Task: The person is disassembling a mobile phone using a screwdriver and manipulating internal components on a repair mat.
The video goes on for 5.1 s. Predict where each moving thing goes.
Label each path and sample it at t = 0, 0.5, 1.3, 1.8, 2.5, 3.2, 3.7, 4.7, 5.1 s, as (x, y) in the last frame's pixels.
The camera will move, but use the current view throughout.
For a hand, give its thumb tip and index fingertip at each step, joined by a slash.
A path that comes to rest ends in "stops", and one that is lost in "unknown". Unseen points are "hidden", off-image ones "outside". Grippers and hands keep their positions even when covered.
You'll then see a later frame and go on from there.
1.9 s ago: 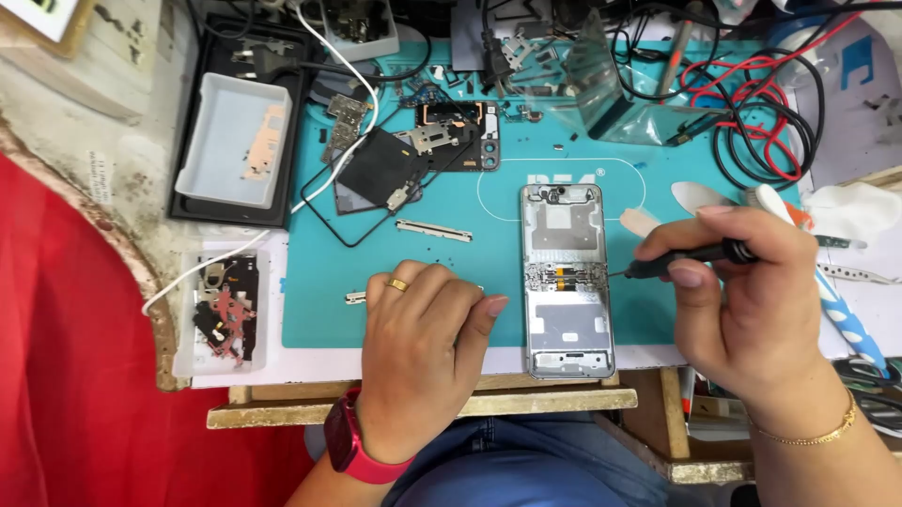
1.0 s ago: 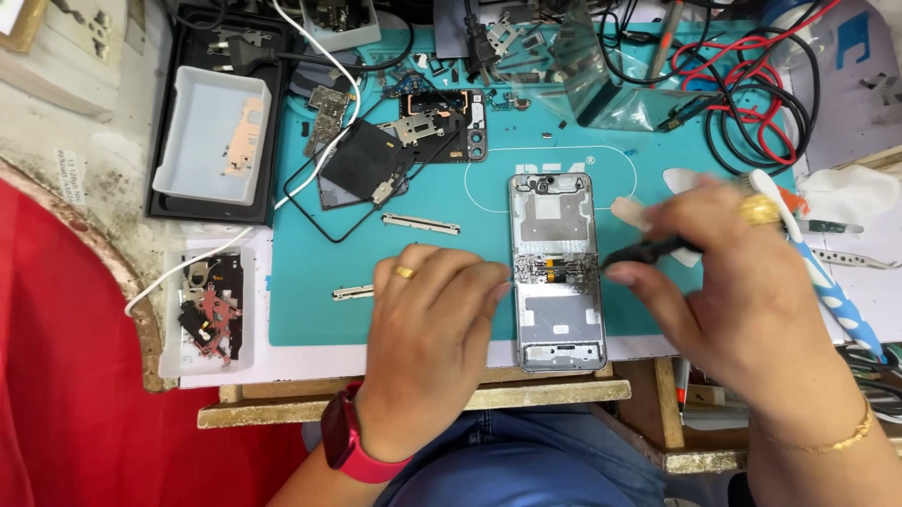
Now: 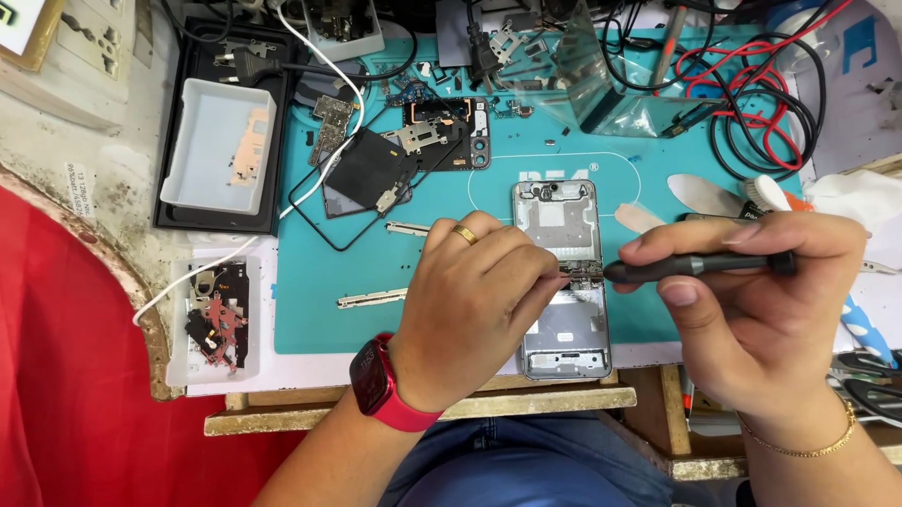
black precision screwdriver: (693, 265) (675, 267) (661, 249) (662, 251) (650, 253) (657, 223) (659, 198) (532, 187) (633, 233)
long metal hinge strip: (411, 228) (411, 228) (411, 228) (411, 228) (411, 228) (411, 228) (411, 228) (476, 218) (556, 276)
left hand: (563, 269)/(542, 281) (570, 271)/(542, 283) (470, 226)/(484, 203) (449, 224)/(454, 206) (348, 318)/(347, 299) (367, 313)/(386, 290) (496, 387)/(486, 356) (381, 342)/(391, 340) (436, 325)/(450, 306)
right hand: (680, 279)/(751, 252) (663, 279)/(728, 256) (653, 264)/(673, 212) (654, 268)/(682, 218) (628, 269)/(638, 236) (617, 222)/(622, 240) (630, 210)/(617, 206) (527, 212)/(535, 202) (601, 242)/(640, 271)

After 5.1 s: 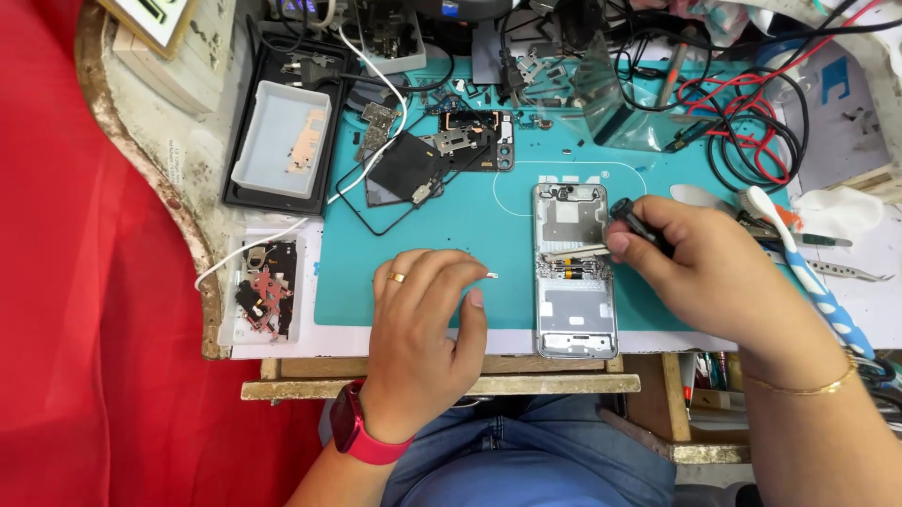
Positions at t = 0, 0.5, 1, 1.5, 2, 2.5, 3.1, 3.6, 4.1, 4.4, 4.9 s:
black precision screwdriver: (641, 228) (626, 242) (688, 210) (601, 180) (493, 207) (496, 202) (681, 243) (664, 250) (667, 251) (665, 251) (706, 236)
left hand: (470, 294)/(483, 278) (531, 307)/(557, 256) (561, 307)/(564, 258) (567, 312)/(562, 265) (557, 307)/(551, 296) (546, 302)/(548, 305) (562, 270)/(566, 262) (538, 271)/(560, 281) (545, 270)/(558, 285) (562, 270)/(558, 283) (534, 274)/(566, 262)
right hand: (613, 236)/(647, 263) (601, 251)/(627, 269) (664, 214)/(685, 233) (585, 187)/(621, 140) (503, 197)/(497, 197) (508, 191)/(501, 188) (713, 237)/(723, 215) (694, 248)/(701, 227) (697, 247)/(705, 229) (694, 247)/(701, 226) (735, 232)/(750, 206)

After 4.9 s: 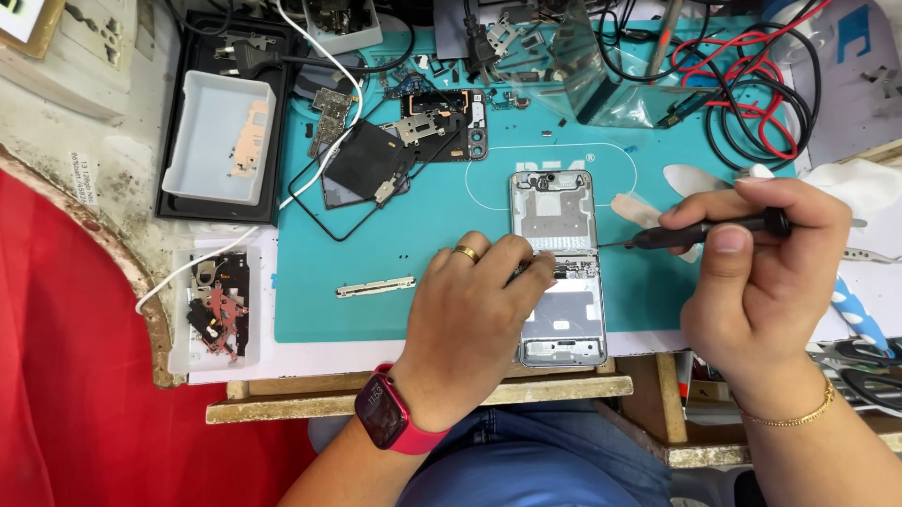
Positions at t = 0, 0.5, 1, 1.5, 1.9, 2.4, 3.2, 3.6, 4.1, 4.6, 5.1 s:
black precision screwdriver: (700, 232) (661, 247) (627, 240) (629, 228) (630, 229) (645, 213) (524, 247) (524, 252) (515, 241) (496, 241) (489, 240)
left hand: (512, 275)/(546, 261) (519, 272)/(545, 260) (508, 275)/(539, 259) (519, 283)/(526, 276) (520, 283)/(526, 276) (512, 277)/(521, 265) (518, 274)/(516, 284) (520, 274)/(516, 283) (470, 272)/(502, 253) (462, 268)/(486, 243) (464, 269)/(486, 243)
right hand: (734, 228)/(752, 196) (704, 246)/(719, 218) (599, 253)/(636, 198) (618, 250)/(660, 203) (634, 256)/(633, 214) (639, 238)/(663, 203) (616, 277)/(662, 243) (612, 279)/(657, 246) (602, 258)/(635, 212) (542, 256)/(575, 212) (559, 243)/(584, 203)

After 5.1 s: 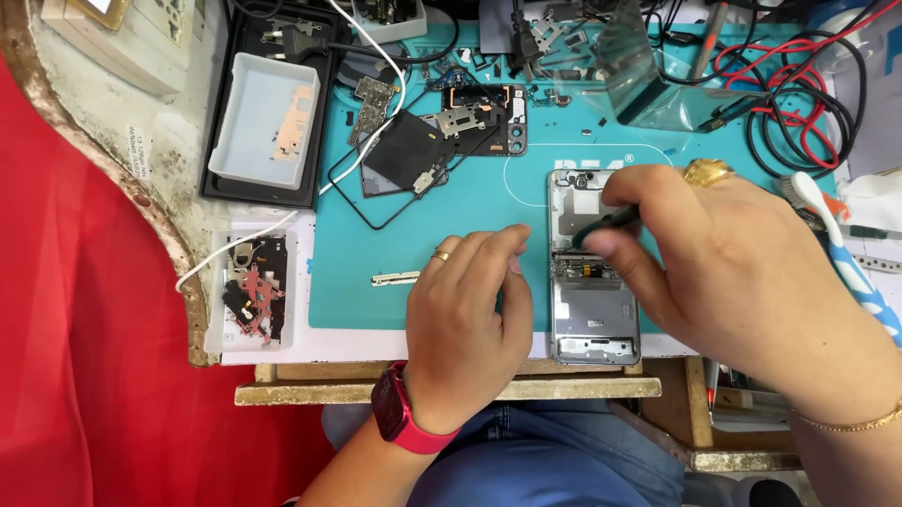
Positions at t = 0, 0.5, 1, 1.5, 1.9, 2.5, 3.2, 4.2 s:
black precision screwdriver: (607, 223) (606, 230) (757, 195) (869, 183) (871, 202) stops
silver flip phone chassis: (593, 266) (593, 266) (593, 266) (593, 266) (593, 270) (527, 360) (565, 453) (557, 400)
left hand: (504, 263)/(527, 237) (511, 264)/(534, 245) (517, 268)/(534, 250) (540, 287)/(560, 267) (573, 310)/(568, 275) (563, 462)/(555, 271) outside/(637, 385) outside/(588, 325)
right hand: (600, 241)/(629, 202) (590, 253)/(611, 211) (735, 243)/(763, 179) (878, 223)/(862, 205) (625, 368)/(617, 342) (613, 503)/(650, 439) (615, 443)/(614, 427) (586, 469)/(586, 417)

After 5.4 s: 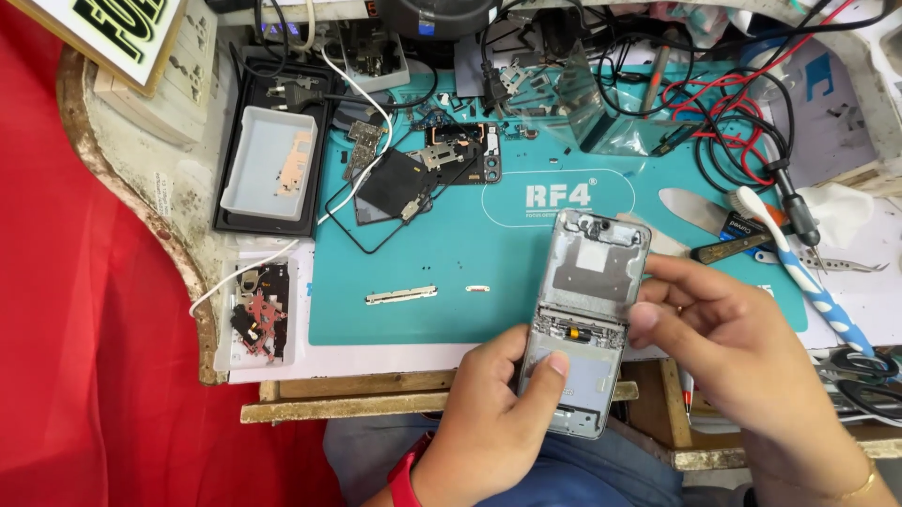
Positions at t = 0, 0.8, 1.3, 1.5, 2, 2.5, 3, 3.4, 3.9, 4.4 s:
silver flip phone chassis: (582, 325) (571, 311) (572, 297) (567, 293) (569, 277) (558, 279) (555, 281) (551, 291) stops
left hand: (559, 353)/(573, 355) (552, 334)/(558, 356) (554, 325)/(552, 352) (549, 321)/(536, 359) (554, 307)/(522, 336) (529, 303)/(506, 333) (512, 268)/(551, 243) (500, 283)/(557, 251) (509, 276)/(550, 253) (496, 288)/(549, 259)
right hand: (637, 315)/(625, 265) (614, 383)/(595, 369) (570, 400)/(583, 355) (563, 398)/(580, 347) (568, 380)/(574, 324) (563, 369)/(575, 323) (557, 369)/(572, 318) (555, 367)/(567, 325) (563, 377)/(582, 322) (566, 374)/(584, 322)

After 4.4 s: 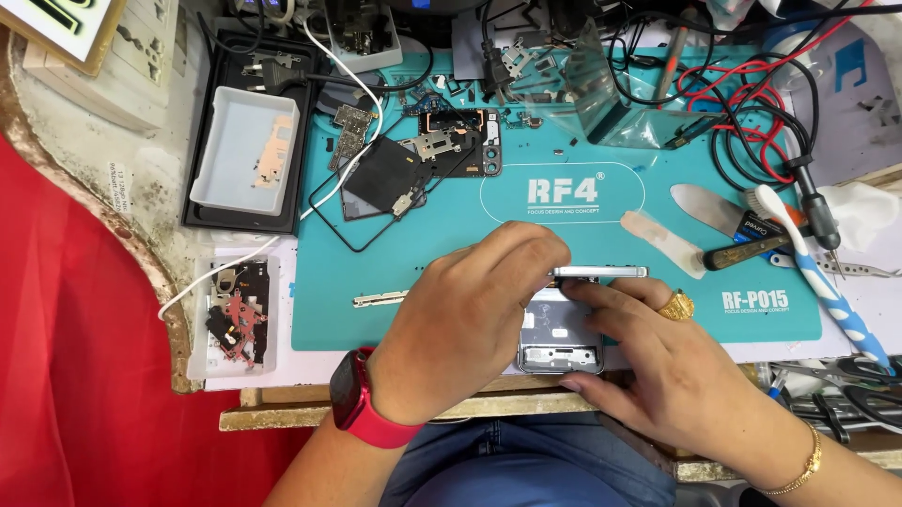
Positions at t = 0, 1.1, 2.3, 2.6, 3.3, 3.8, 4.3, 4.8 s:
left hand: (498, 296)/(558, 266) (541, 256)/(542, 242) (435, 295)/(457, 306) (445, 324)/(472, 323) (455, 338)/(493, 323) (545, 325)/(551, 333) (498, 320)/(533, 281) (513, 317)/(542, 283)
right hand: (570, 385)/(591, 330) (570, 381)/(589, 326) (670, 328)/(672, 326) (617, 345)/(632, 329) (618, 332)/(635, 318) (613, 356)/(596, 340) (601, 300)/(568, 280) (608, 316)/(581, 292)

